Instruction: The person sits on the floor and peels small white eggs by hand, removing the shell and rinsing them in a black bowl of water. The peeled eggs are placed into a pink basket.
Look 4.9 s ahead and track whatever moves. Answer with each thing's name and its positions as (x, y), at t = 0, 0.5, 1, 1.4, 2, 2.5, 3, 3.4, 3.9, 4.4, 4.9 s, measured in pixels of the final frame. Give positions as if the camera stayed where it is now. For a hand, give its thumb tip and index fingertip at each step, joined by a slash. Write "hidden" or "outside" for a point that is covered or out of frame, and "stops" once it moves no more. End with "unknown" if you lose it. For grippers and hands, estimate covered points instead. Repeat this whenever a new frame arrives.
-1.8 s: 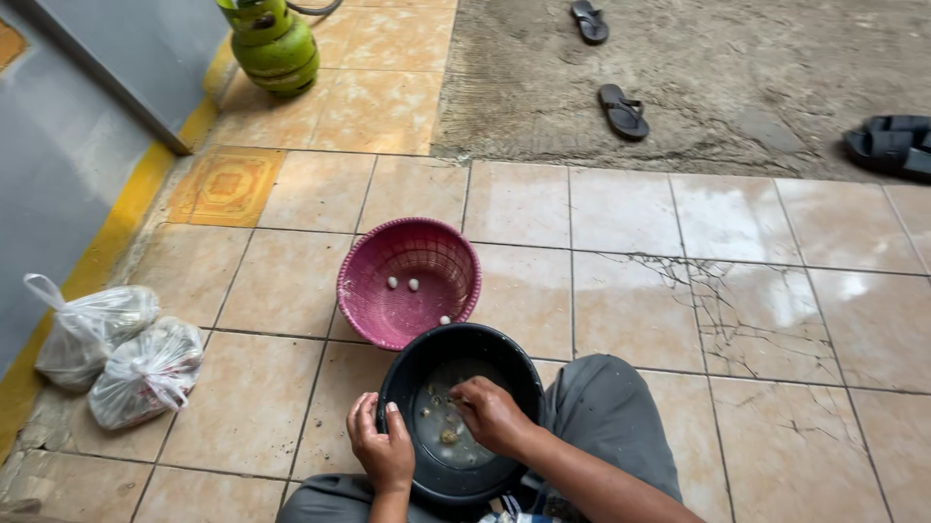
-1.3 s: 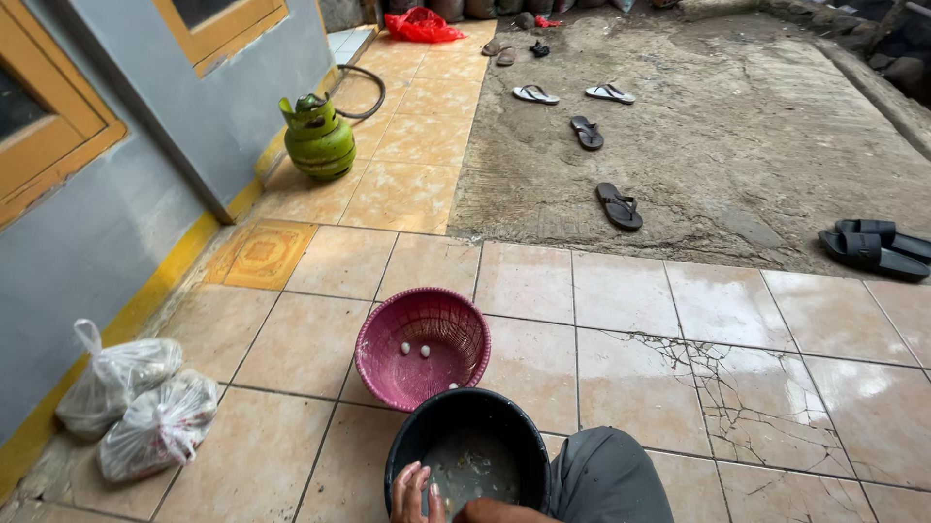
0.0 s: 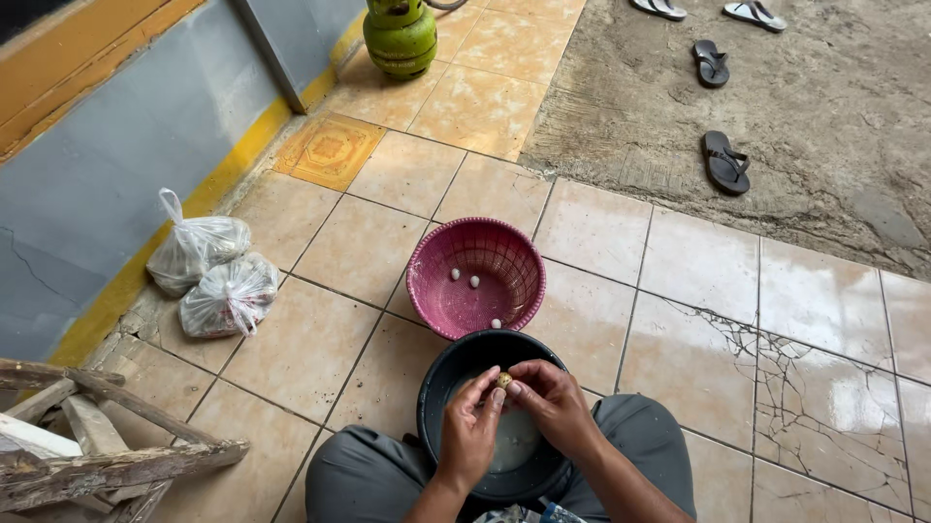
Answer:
small quail egg: (503, 379) (505, 389) (506, 402) (491, 398) (504, 411) (504, 411) (510, 419) (512, 423) (505, 418) (510, 421) (496, 412)
left hand: (500, 396)/(500, 373) (509, 402)/(504, 383) (503, 410)/(505, 390) (476, 402)/(487, 385) (496, 415)/(500, 401) (496, 419)/(498, 403) (500, 424)/(509, 409) (505, 428)/(516, 407) (498, 422)/(503, 407) (510, 431)/(509, 415) (488, 423)/(487, 401)
right hand: (512, 382)/(505, 374) (516, 393)/(518, 381) (520, 399)/(520, 394) (519, 407)/(515, 393) (513, 406)/(510, 395) (528, 409)/(517, 394) (522, 411)/(521, 404) (528, 419)/(527, 413) (527, 419)/(520, 409) (521, 414)/(518, 410) (518, 411)/(515, 403)

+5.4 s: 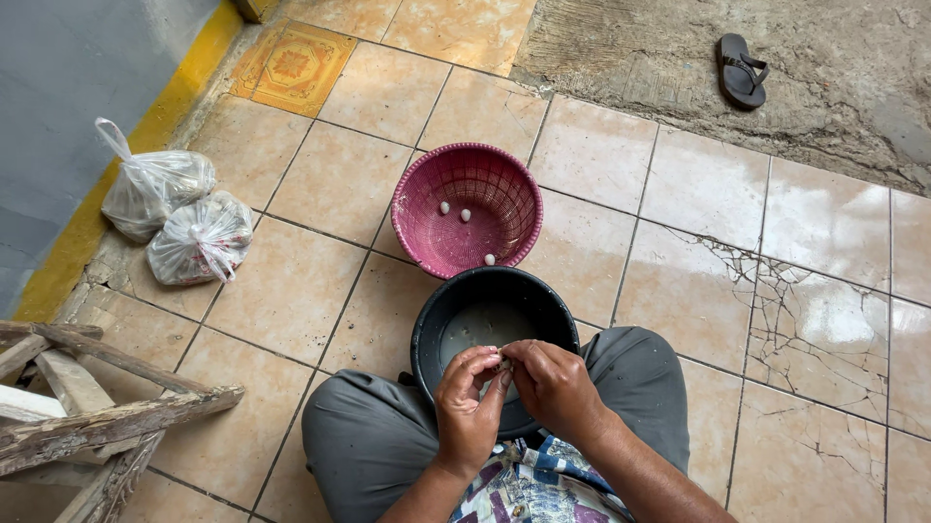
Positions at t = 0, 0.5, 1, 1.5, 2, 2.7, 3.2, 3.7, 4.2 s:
small quail egg: (502, 362) (509, 366) (511, 363) (501, 363) (491, 367) (480, 370) (504, 357) (498, 339) (453, 236)
left hand: (508, 373)/(501, 359) (493, 369)/(500, 353) (503, 361)/(511, 350) (503, 367)/(500, 357) (494, 368)/(503, 351) (482, 373)/(479, 356) (498, 368)/(493, 346) (482, 346)/(489, 331) (447, 217)/(460, 223)
right hand: (512, 364)/(509, 351) (528, 362)/(529, 355) (533, 349)/(530, 344) (508, 361)/(503, 353) (512, 358)/(507, 349) (496, 370)/(490, 354) (512, 357)/(519, 345) (516, 356)/(509, 349) (497, 361)/(481, 346)

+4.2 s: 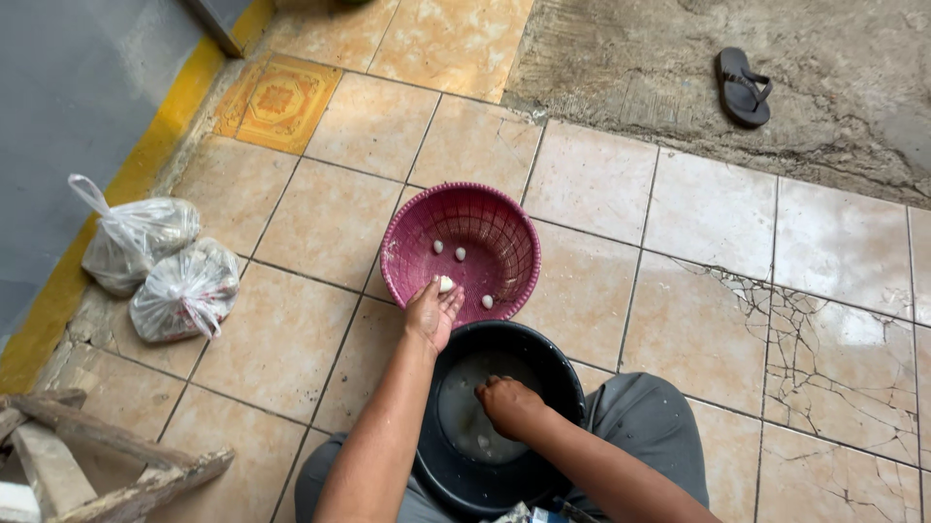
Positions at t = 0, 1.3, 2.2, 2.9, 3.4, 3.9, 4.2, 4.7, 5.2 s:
small quail egg: (445, 285) (454, 243) stops
small quail egg: hidden (477, 409) (498, 422) (499, 429) (489, 431) (502, 442) (484, 440) (503, 436) (503, 430)
left hand: (438, 262)/(453, 267) (479, 421)/(476, 397) (500, 428)/(502, 405) (506, 442)/(503, 424) (487, 441)/(489, 416) (505, 450)/(505, 424) (475, 453)/(479, 426) (506, 451)/(501, 430) (494, 435)/(502, 413)
right hand: (498, 412)/(481, 395) (487, 403)/(479, 398) (509, 415)/(500, 414) (513, 428)/(511, 414) (514, 431)/(504, 418) (515, 438)/(513, 429) (522, 412)/(516, 402) (516, 435)/(513, 423) (523, 421)/(519, 418)

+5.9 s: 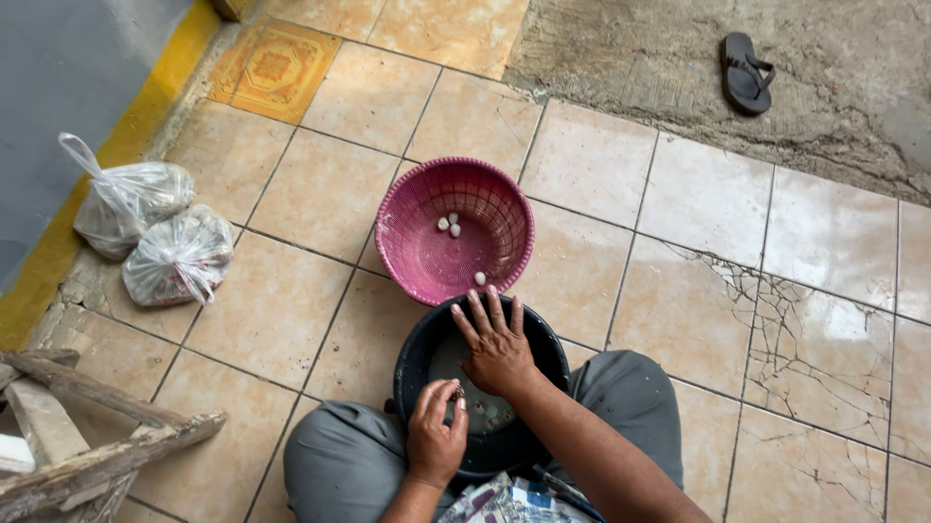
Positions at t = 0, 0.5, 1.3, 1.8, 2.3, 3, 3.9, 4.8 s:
small quail egg: (457, 394) (467, 385) (480, 402) (493, 416) (458, 392) (485, 415) (479, 414) (487, 428)
left hand: (461, 401)/(456, 379) (470, 394)/(464, 370) (484, 412)/(479, 391) (490, 421)/(492, 399) (453, 398)/(458, 375) (482, 421)/(485, 400) (475, 421)/(470, 405) (492, 436)/(480, 420)
right hand: (457, 366)/(453, 305) (459, 361)/(460, 306) (491, 404)/(490, 398) (500, 434)/(509, 426) (519, 393)/(516, 376) (498, 409)/(498, 401) (492, 416)/(489, 405) (497, 430)/(492, 420)

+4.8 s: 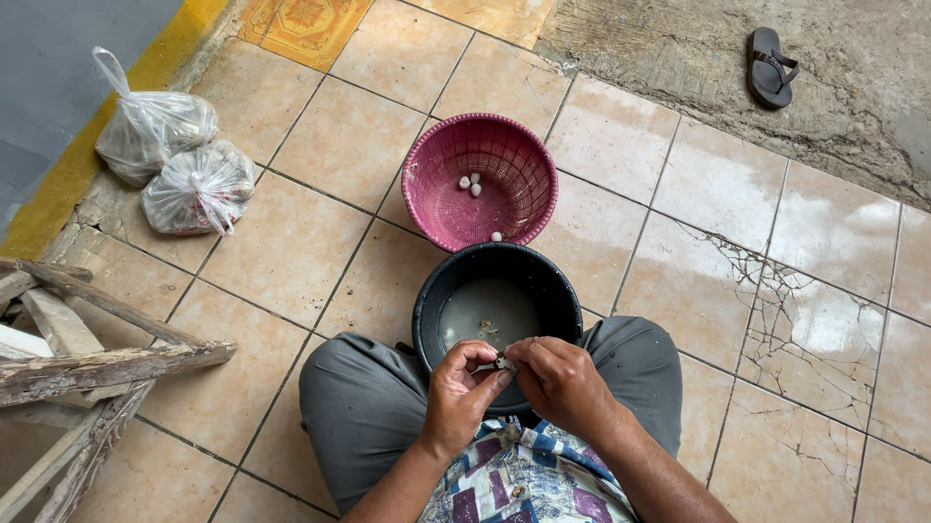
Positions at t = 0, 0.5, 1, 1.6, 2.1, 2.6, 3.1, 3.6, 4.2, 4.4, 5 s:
left hand: (507, 375)/(498, 359) (496, 368)/(503, 353) (513, 367)/(511, 357) (497, 366)/(506, 351) (509, 377)/(509, 351) (506, 379)/(510, 354) (513, 384)/(513, 357) (514, 380)/(511, 349) stops

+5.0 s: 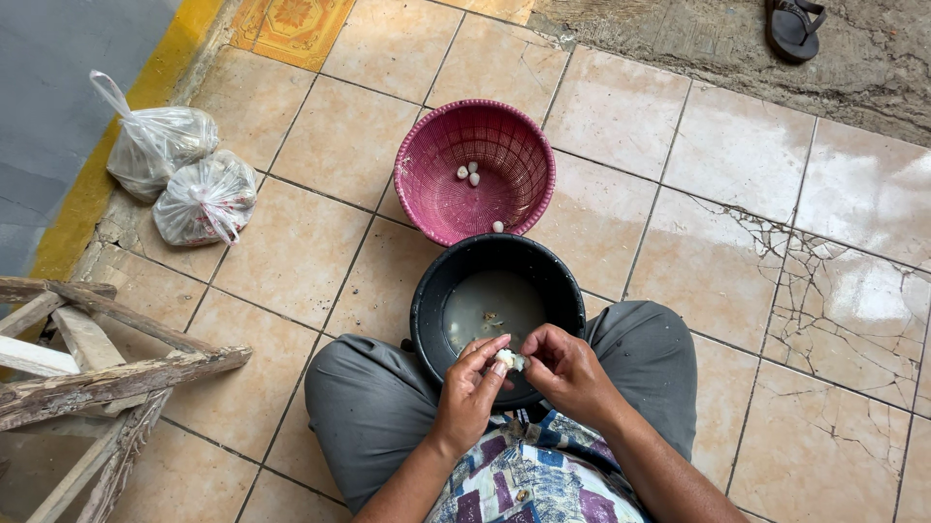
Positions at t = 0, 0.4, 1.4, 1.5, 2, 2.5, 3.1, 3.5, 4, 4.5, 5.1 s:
small quail egg: (505, 359) (484, 352) (501, 352) (502, 353) (499, 348) (486, 345) (485, 348) (490, 352) (498, 360) (494, 350) (498, 350)
left hand: (504, 363)/(513, 338) (480, 350)/(490, 338) (509, 363)/(505, 339) (510, 365)/(506, 340) (493, 351)/(501, 330) (488, 353)/(494, 328) (497, 363)/(494, 335) (499, 363)/(497, 338) (494, 361)/(509, 343) (489, 353)/(499, 336) (501, 352)/(503, 335)
right hand: (525, 360)/(526, 356) (533, 338)/(527, 334) (512, 351)/(513, 334) (512, 351)/(513, 335) (519, 349)/(521, 344) (526, 336)/(520, 332) (508, 363)/(504, 348) (508, 357)/(509, 348) (521, 340)/(518, 337) (512, 345)/(512, 334) (507, 350)/(507, 339)

